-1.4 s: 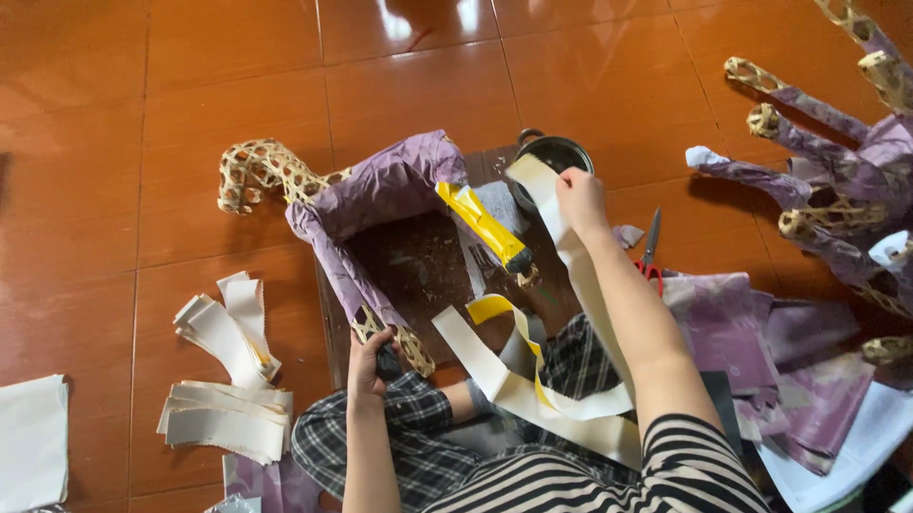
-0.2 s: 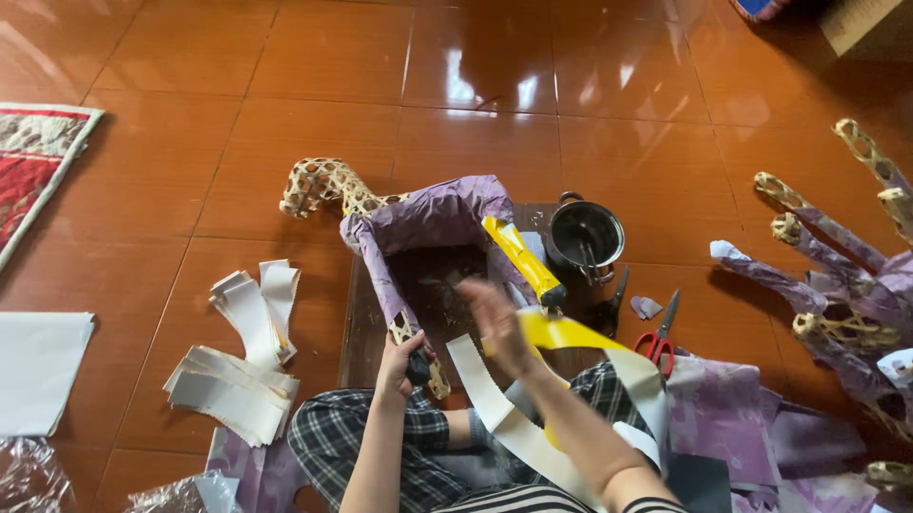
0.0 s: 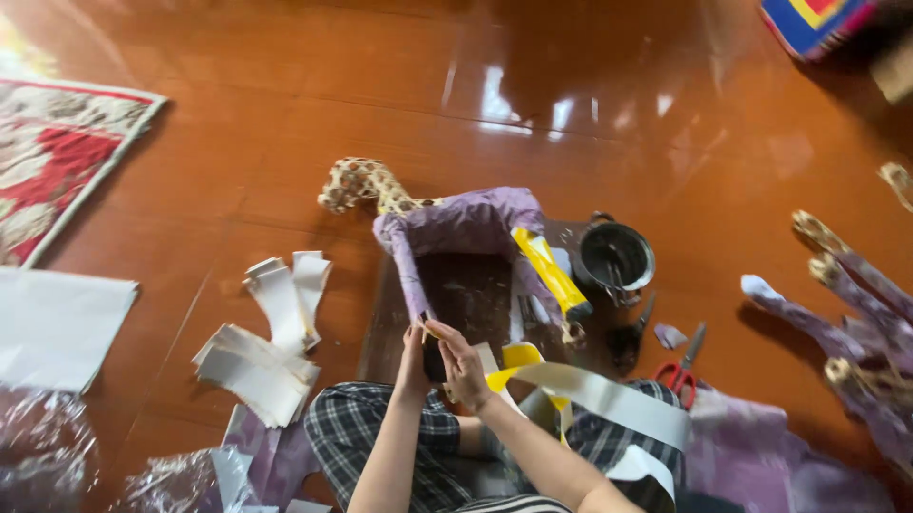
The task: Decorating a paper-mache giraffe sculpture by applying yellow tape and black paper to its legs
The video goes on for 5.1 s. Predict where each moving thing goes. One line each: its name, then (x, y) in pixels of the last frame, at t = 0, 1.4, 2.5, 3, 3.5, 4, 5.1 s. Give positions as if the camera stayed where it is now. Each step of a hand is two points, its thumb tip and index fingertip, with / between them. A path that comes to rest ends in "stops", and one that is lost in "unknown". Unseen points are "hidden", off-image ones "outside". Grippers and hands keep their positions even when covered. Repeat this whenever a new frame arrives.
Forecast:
yellow paper strip with white back: (585, 388) (489, 352) (500, 352) (491, 354) (379, 364) (362, 341) (475, 314)
left hand: (420, 309)/(413, 323) (405, 369)/(411, 377) (453, 362)/(427, 352) (453, 367)/(429, 349) (365, 378)/(372, 382) (362, 324)/(362, 317) (443, 360)/(421, 351)
right hand: (440, 341)/(425, 322) (458, 346)/(466, 351) (465, 365)/(461, 372) (424, 357)/(429, 356) (416, 361)/(425, 345) (410, 370)/(436, 329) (422, 355)/(431, 360)

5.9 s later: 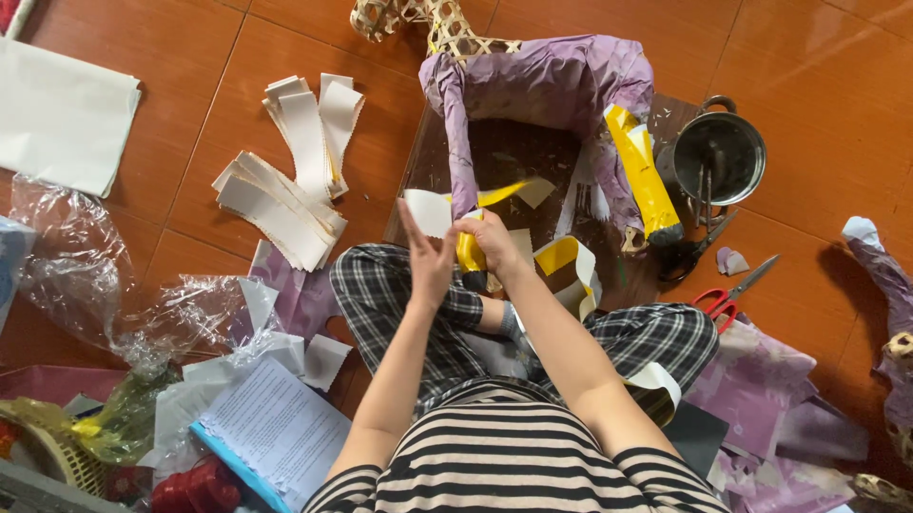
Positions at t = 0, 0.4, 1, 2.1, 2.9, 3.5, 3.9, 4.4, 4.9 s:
yellow paper strip with white back: (442, 211) (393, 125) (480, 209) (409, 153) (486, 184) (463, 219) (467, 220) (464, 200) (470, 221)
left hand: (454, 228)/(398, 199) (461, 135)/(438, 109) (484, 214)/(444, 194) (423, 151)/(381, 110) (477, 207)/(455, 185) (440, 178)/(390, 147) (495, 136)/(447, 80) (469, 163)/(448, 161) (485, 188)/(436, 149)
right hand: (450, 226)/(462, 219) (442, 245)/(464, 194) (475, 200)/(487, 221) (433, 202)/(469, 162) (475, 180)/(466, 188) (430, 163)/(438, 162) (461, 161)/(460, 155) (463, 184)/(473, 187) (435, 152)/(440, 155)

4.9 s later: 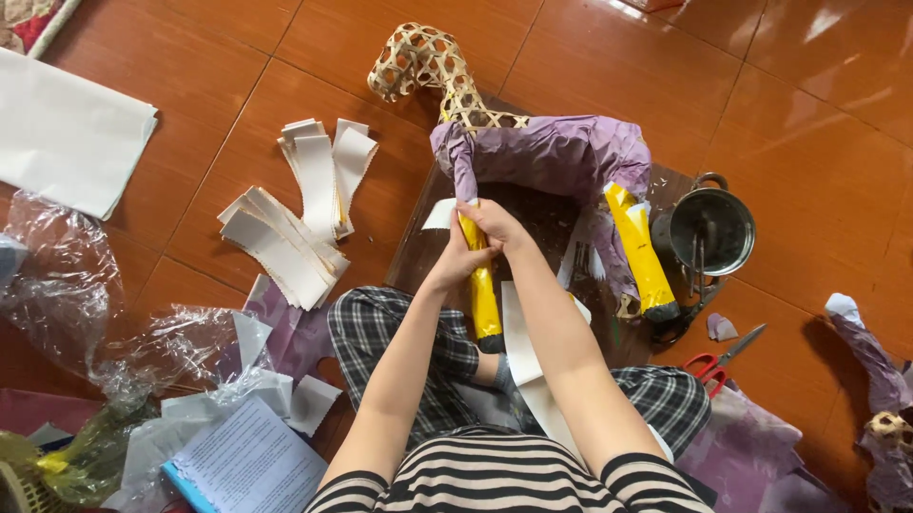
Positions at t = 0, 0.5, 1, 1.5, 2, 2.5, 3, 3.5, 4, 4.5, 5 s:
yellow paper strip with white back: (481, 274) (474, 268) (451, 256) (449, 254) (466, 250) (475, 255) (469, 254) (467, 260) (456, 259) (459, 271) (460, 274)
thin dark glue applicator stick: (696, 264) (696, 264) (709, 243) (690, 243) (569, 265) (474, 231) (501, 195) (704, 258) (682, 264) stops
left hand: (500, 245)/(453, 202) (457, 204)/(432, 167) (462, 197)/(455, 169) (474, 196)/(460, 172) (443, 181)/(442, 165) (429, 178)/(434, 166) (424, 185)/(433, 171) (462, 193)/(465, 180) (466, 192)/(437, 189) (474, 213)/(448, 199) (465, 214)/(447, 194)
right hand: (451, 204)/(454, 207) (469, 178)/(487, 176) (695, 251)/(695, 253) (705, 280)/(694, 268) (604, 277)/(592, 253) (513, 265)/(500, 251) (528, 238)/(521, 222) (717, 265)/(727, 246) (467, 190)/(468, 200) (472, 198)/(471, 199) (479, 191)/(477, 175)

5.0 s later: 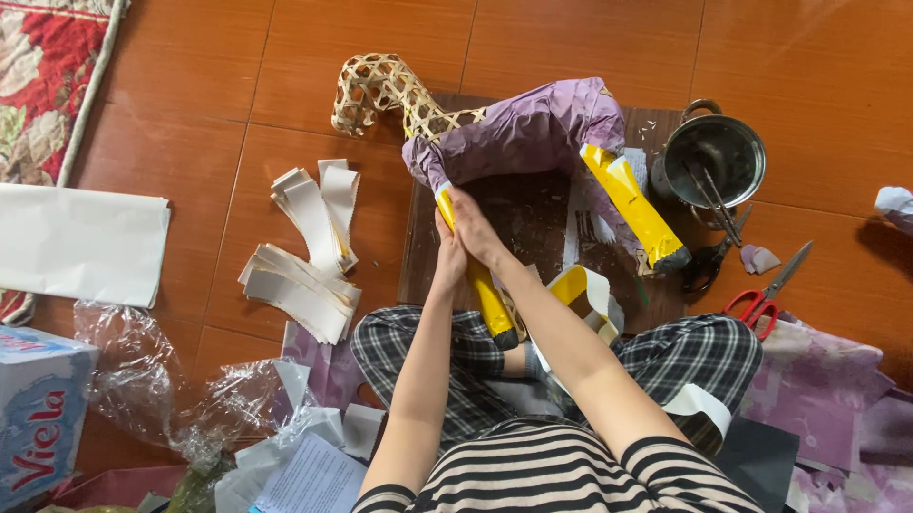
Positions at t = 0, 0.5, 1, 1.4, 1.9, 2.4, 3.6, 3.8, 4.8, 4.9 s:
purple paper-covered wicker giraffe: (514, 137) (501, 138) (471, 147) (322, 139) (323, 169) (315, 146) (413, 175) (409, 172) (397, 169) (397, 169)
yellow paper strip with white back: (479, 275) (461, 260) (435, 206) (494, 177) (466, 257) stops
stack of black paper sheets: (750, 460) (750, 460) (750, 460) (750, 460) (750, 460) (750, 460) (750, 460) (750, 460) (770, 399) (703, 390)
left hand: (456, 220)/(436, 204) (438, 212)/(425, 205) (460, 291)/(457, 272) (384, 288)/(400, 247) (394, 267)/(395, 247) (380, 272)/(385, 250) (424, 284)/(434, 272) (434, 307)/(431, 294) (523, 370)/(528, 357) (543, 376)/(547, 350)
right hand: (460, 195)/(457, 179) (455, 240)/(442, 226) (478, 254)/(458, 232) (536, 269)/(520, 260) (489, 249)/(483, 243) (458, 224)/(444, 208) (693, 304)/(696, 296) (772, 408)/(780, 407) (778, 440)/(815, 442) (738, 427)/(767, 420)

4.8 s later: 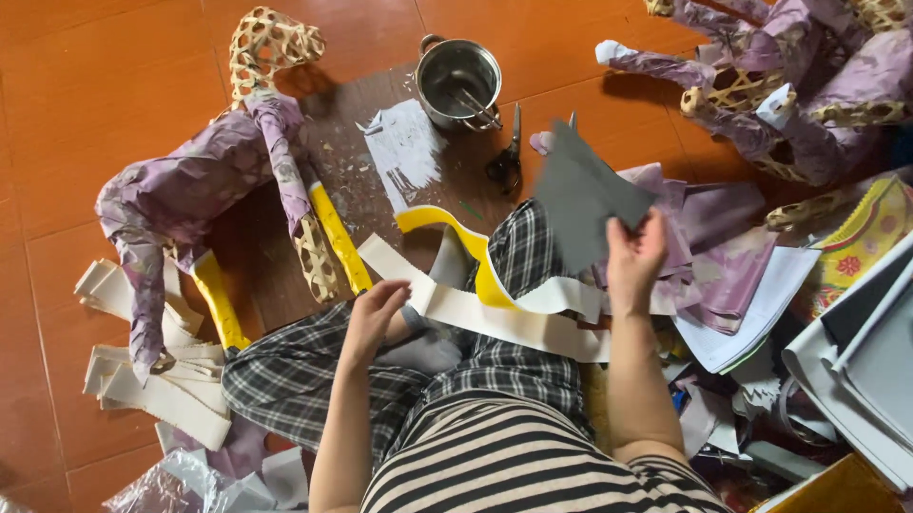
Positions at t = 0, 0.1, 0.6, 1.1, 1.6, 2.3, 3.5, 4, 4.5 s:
stack of black paper sheets: (585, 197) (531, 212) (445, 258) (429, 295) (395, 281) (375, 321) (261, 466) stops
black paper square: hidden hidden hidden hidden (479, 234) (415, 236) (397, 263) (438, 242) (413, 158)
black paper square: hidden hidden hidden hidden (473, 243) (408, 242) (384, 273) (331, 320) (383, 328)
left hand: (406, 290)/(409, 280) (418, 280)/(416, 260) (391, 274)/(398, 270) (363, 272)/(387, 272) (371, 282)/(378, 284) (378, 341)/(324, 303) (411, 303)/(391, 283) (303, 340)/(300, 338) (350, 331)/(354, 329)
right hand: (608, 225)/(627, 209) (568, 225)/(583, 208) (493, 233)/(494, 223) (492, 229)/(497, 226) (517, 236)/(528, 215) (427, 265)/(443, 262) (398, 310)/(414, 313) (458, 224)/(464, 217) (438, 221)/(426, 239)

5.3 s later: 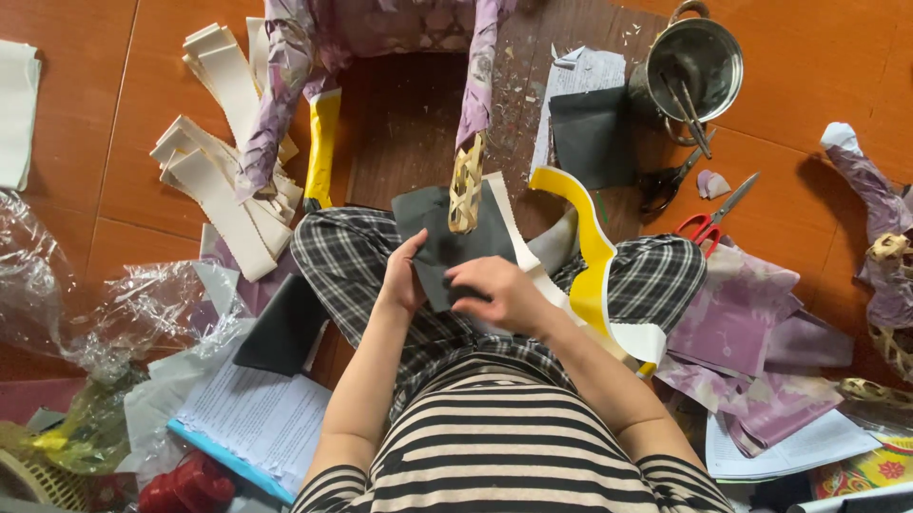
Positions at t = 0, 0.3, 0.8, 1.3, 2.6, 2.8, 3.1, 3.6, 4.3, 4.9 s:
purple paper-covered wicker giraffe: (388, 20) (388, 20) (388, 20) (388, 20) (386, 9) (388, 12) (387, 10) (389, 7) stops
yellow paper strip with white back: (595, 264) (595, 264) (595, 264) (595, 264) (595, 264) (595, 264) (595, 264) (595, 264) (580, 200) (609, 179)
black paper square: (451, 242) (456, 239) (425, 207) (439, 207) (486, 209) (480, 208) (469, 206) (463, 206) (449, 202) (453, 210)
left hand: (427, 227)/(448, 233) (428, 217)/(450, 226) (394, 197)/(446, 210) (459, 205)/(445, 199) (502, 179)/(467, 151) (498, 179)/(467, 154) (499, 171)/(471, 154) (491, 171)/(470, 151) (480, 177)/(463, 159) (481, 184)/(467, 166)
right hand: (450, 304)/(455, 288) (479, 243)/(497, 197) (458, 234)/(465, 231) (467, 183)/(474, 178) (487, 249)/(489, 242) (492, 198)/(500, 201) (482, 198)/(486, 183) (470, 202)/(481, 178) (596, 86)/(594, 83) (619, 76)/(624, 78)

